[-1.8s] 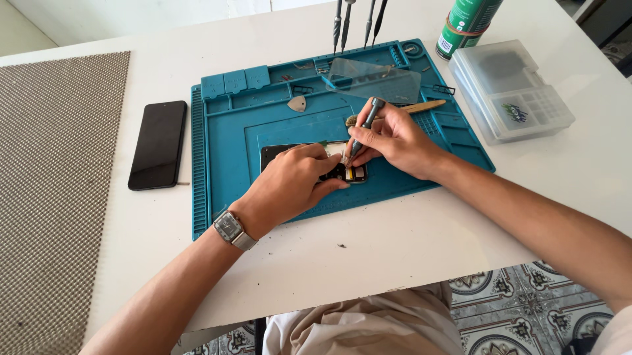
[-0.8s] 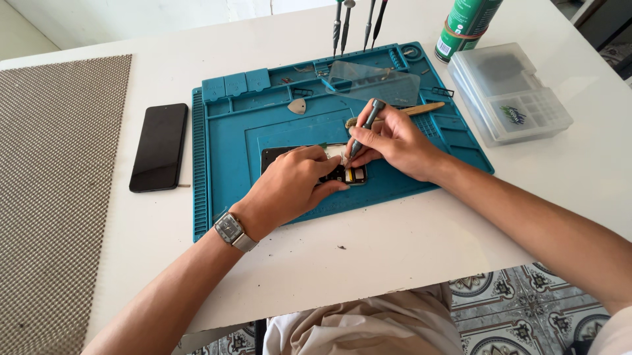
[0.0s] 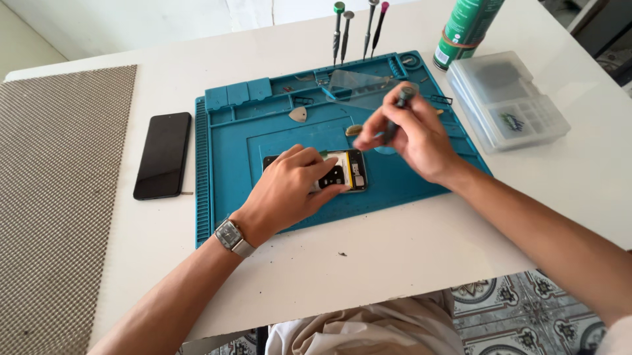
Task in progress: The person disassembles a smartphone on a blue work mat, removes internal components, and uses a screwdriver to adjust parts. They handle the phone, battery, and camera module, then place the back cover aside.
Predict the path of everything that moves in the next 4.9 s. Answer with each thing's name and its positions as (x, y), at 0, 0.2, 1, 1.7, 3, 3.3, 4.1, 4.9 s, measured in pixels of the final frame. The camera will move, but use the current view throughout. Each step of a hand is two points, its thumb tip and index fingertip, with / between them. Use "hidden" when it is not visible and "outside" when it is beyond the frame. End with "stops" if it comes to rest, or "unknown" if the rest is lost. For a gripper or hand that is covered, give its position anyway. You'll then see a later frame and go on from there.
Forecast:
dark gray precision screwdriver with silver cap: (396, 114) (387, 130) (388, 146) (383, 151) (374, 165) (368, 168) (391, 158) (385, 141)
camera lens cover, pale green with black underside: (332, 177) (337, 164) (342, 158) stops
left hand: (343, 192)/(336, 163) (348, 179)/(338, 144) (342, 165)/(344, 144) (345, 170)/(347, 146) (342, 167)/(342, 148) (342, 170)/(343, 149) (347, 168)/(344, 151) (342, 165)/(344, 148)
right hand: (393, 104)/(391, 114) (367, 142)/(364, 145) (363, 153)/(355, 154) (357, 156)/(351, 157) (355, 167)/(351, 149) (367, 163)/(362, 152) (363, 157)/(357, 146) (378, 140)/(382, 126)

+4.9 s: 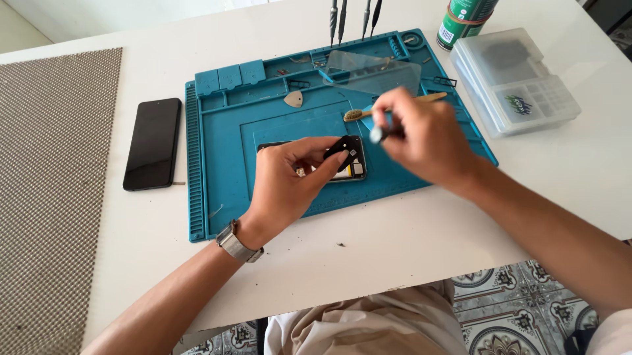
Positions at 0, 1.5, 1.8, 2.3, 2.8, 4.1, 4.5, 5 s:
dark gray precision screwdriver with silver cap: (386, 131) (394, 142) (389, 144) (388, 142) (393, 136) (376, 169) (378, 167) (374, 182)
left hand: (341, 158)/(343, 139) (337, 153)/(338, 143) (337, 154)/(340, 146) (338, 157)/(339, 145) (336, 151)/(337, 148) (332, 151)/(343, 141) (322, 148)/(346, 116) (327, 173)/(335, 142)
right hand: (379, 130)/(384, 116) (360, 148)/(357, 146) (358, 149)/(358, 148) (354, 150)/(355, 153) (358, 141)/(355, 147) (343, 183)/(336, 149) (346, 173)/(349, 140) (350, 178)/(349, 143)

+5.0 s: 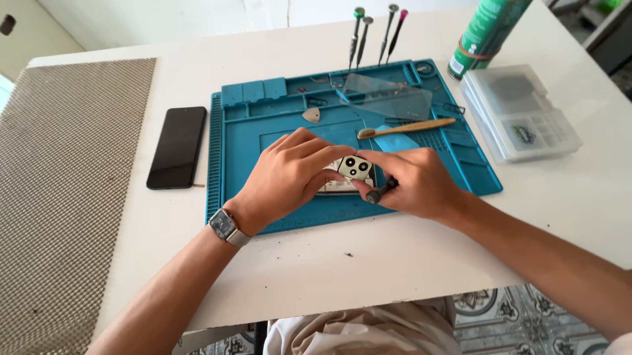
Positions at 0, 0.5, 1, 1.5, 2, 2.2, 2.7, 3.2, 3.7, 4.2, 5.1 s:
dark gray precision screwdriver with silver cap: (382, 190) (353, 231) (277, 239) (259, 237) (253, 235) (252, 235) (274, 231) (277, 222) (278, 225) (371, 119) (392, 113)
opened smartphone with pale green frame: (333, 182) (311, 217) (267, 219) (267, 219) (274, 198) (278, 195) (286, 188) (292, 183) (294, 182) (319, 182) (315, 177)
camera lens cover, pale green with black underside: (354, 168) (340, 191) (304, 165) (283, 189) (276, 191) (275, 190) (277, 187) stops
translucent phone back cover: (387, 97) (387, 97) (387, 97) (387, 97) (387, 97) (387, 97) (387, 97) (387, 97) (387, 97) (387, 97) (378, 87)
left hand: (341, 179)/(350, 151) (334, 204)/(343, 186) (296, 177)/(301, 173) (265, 226)/(274, 149) (268, 215)/(277, 159) (263, 207)/(270, 176) (270, 200)/(274, 180) (278, 199)/(276, 178) (286, 193)/(281, 179) (292, 195)/(294, 163) (275, 201)/(272, 176)
right hand: (361, 185)/(361, 154) (366, 202)/(350, 183) (331, 185)/(316, 159) (298, 207)/(291, 184) (300, 205)/(285, 186) (303, 202)/(284, 187) (318, 200)/(297, 189) (319, 194)/(291, 185) (313, 202)/(293, 186) (367, 120)/(370, 100) (386, 96)/(405, 71)

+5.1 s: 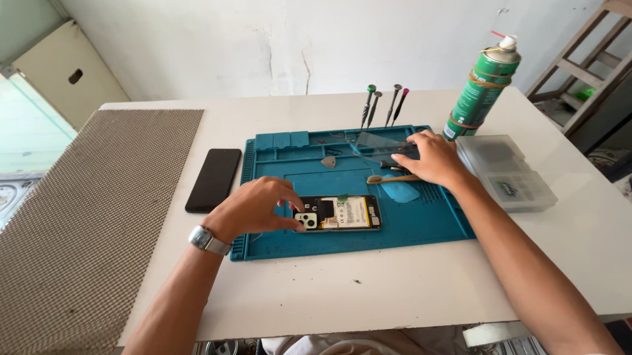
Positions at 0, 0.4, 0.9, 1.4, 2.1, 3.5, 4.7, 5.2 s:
translucent phone back cover: (389, 150) (389, 145) (357, 158) (334, 187) (336, 211) (333, 214) (341, 213) (343, 212)
left hand: (300, 231)/(299, 211) (300, 228)/(299, 213) (315, 215)/(306, 156) (320, 215)/(307, 168) (311, 236)/(304, 200) (307, 242)/(314, 202) (324, 232)/(332, 208) (324, 237)/(332, 207)
right hand: (395, 158)/(411, 141) (404, 144)/(407, 137) (378, 149)/(376, 145) (348, 198)/(347, 174) (357, 243)/(348, 198) (353, 245)/(348, 197) (381, 224)/(363, 229) (383, 238)/(376, 236)

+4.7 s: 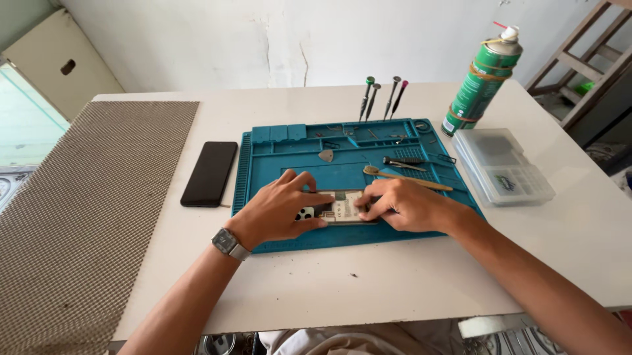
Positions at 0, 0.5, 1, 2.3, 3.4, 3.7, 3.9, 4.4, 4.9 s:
opened smartphone with pale green frame: (339, 208) (340, 206) (338, 206) (328, 195) (331, 184) (334, 190) (336, 199) (296, 125) (286, 132)
camera lens cover, pale green with black underside: (305, 214) (305, 214) hidden hidden hidden (306, 193) hidden hidden hidden
translucent phone back cover: (339, 207) (340, 205) (338, 205) (328, 192) (331, 182) (334, 188) (336, 197) (297, 124) (286, 131)
left hand: (322, 225)/(329, 200) (321, 230)/(330, 200) (322, 231)/(327, 196) (319, 206)/(315, 180) (305, 190)/(293, 183) (329, 224)/(312, 173) (342, 222)/(334, 179) (301, 143)/(293, 112) (292, 142)/(283, 99)
right hand: (379, 217)/(362, 222) (382, 231)/(374, 229) (359, 228)/(354, 212) (366, 201)/(349, 189) (367, 195)/(362, 182) (370, 194)/(360, 185) (367, 201)/(355, 193) (375, 185)/(374, 156) (373, 190)/(371, 161)

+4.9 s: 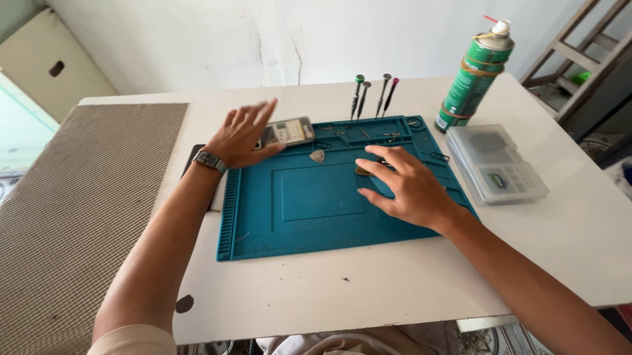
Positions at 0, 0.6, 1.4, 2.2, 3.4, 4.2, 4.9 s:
dark gray precision screwdriver with silver cap: (388, 162) (388, 162) (388, 162) (388, 162) (388, 162) (388, 162) (393, 145)
black smartphone with exposed battery: (195, 168) (194, 179) (167, 156) (291, 176) (301, 209) (317, 211) (320, 208)
bamboo toothbrush: (394, 177) (394, 177) (394, 177) (394, 177) (390, 191) (404, 194) (401, 186)
left hand: (281, 145)/(270, 101) (226, 168)/(190, 156) (176, 124)/(209, 138) (288, 158)/(305, 146) (296, 226)/(295, 180) (307, 236)/(292, 193) (312, 232)/(299, 191)
right hand: (362, 193)/(359, 164) (357, 201)/(350, 174) (353, 206)/(347, 183) (395, 164)/(393, 156) (375, 197)/(387, 178) (411, 162)/(406, 153) (390, 149)/(395, 143)

